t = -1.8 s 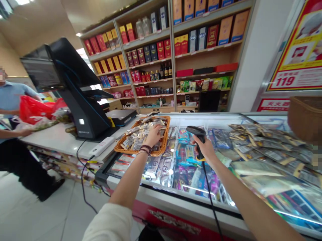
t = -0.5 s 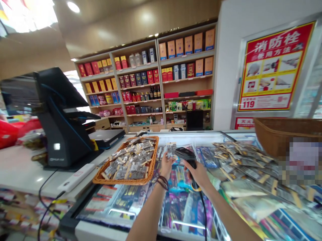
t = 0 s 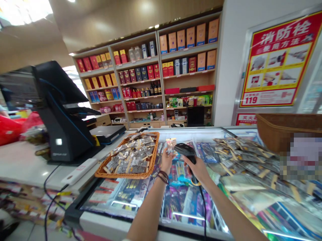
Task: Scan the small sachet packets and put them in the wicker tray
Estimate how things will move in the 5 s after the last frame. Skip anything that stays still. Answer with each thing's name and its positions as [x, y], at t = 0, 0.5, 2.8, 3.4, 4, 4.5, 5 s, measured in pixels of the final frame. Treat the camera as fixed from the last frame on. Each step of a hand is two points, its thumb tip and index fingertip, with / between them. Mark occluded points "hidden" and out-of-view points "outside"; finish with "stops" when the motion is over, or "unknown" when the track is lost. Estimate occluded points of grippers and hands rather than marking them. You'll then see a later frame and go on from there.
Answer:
black handheld barcode scanner: [187, 151] [186, 152] [267, 160] [189, 143] [178, 151] [184, 149] [197, 152]
small silver sachet packet: hidden hidden hidden hidden [142, 147] [161, 138] [176, 146]
right hand: [181, 155]/[186, 166] [181, 156]/[185, 167] [257, 161]/[259, 173] [182, 146]/[186, 152] [173, 152]/[177, 157] [178, 151]/[182, 157] [194, 156]/[198, 163]

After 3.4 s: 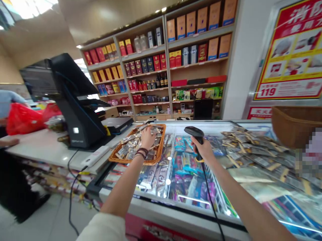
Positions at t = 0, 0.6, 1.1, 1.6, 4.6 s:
black handheld barcode scanner: [196, 135] [185, 142] [191, 139] [204, 143] [194, 141]
small silver sachet packet: hidden [150, 138] [168, 129] [183, 137] hidden
left hand: [154, 133]/[153, 128] [152, 142]/[146, 133] [170, 132]/[168, 129] [188, 141]/[182, 135] [171, 135]/[169, 134]
right hand: [190, 136]/[193, 143] [180, 143]/[184, 148] [185, 142]/[189, 148] [201, 147]/[205, 153] [187, 143]/[191, 148]

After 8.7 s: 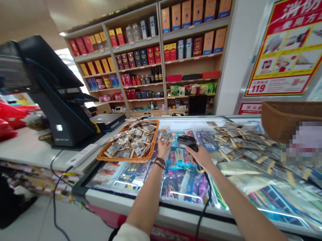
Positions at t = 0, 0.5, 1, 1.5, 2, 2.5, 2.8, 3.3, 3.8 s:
black handheld barcode scanner: [189, 142] [189, 142] [229, 131] [264, 133] [203, 131] [190, 137] [191, 138] [196, 136] [187, 143]
small silver sachet packet: [167, 135] [166, 134] [186, 130] hidden hidden hidden hidden hidden hidden
small silver sachet packet: hidden hidden hidden hidden hidden hidden [139, 132] [173, 127] hidden
left hand: [168, 137]/[164, 134] [169, 137]/[164, 134] [186, 133]/[183, 130] [213, 132]/[205, 122] [157, 132]/[159, 126] [141, 146]/[136, 143] [141, 134]/[137, 132] [167, 127]/[167, 129] unknown
right hand: [184, 145]/[189, 154] [184, 146]/[190, 153] [221, 133]/[226, 141] [253, 134]/[258, 143] [197, 134]/[201, 141] [185, 140]/[190, 145] [186, 142]/[191, 146] [191, 139]/[194, 146] [184, 148]/[190, 153]

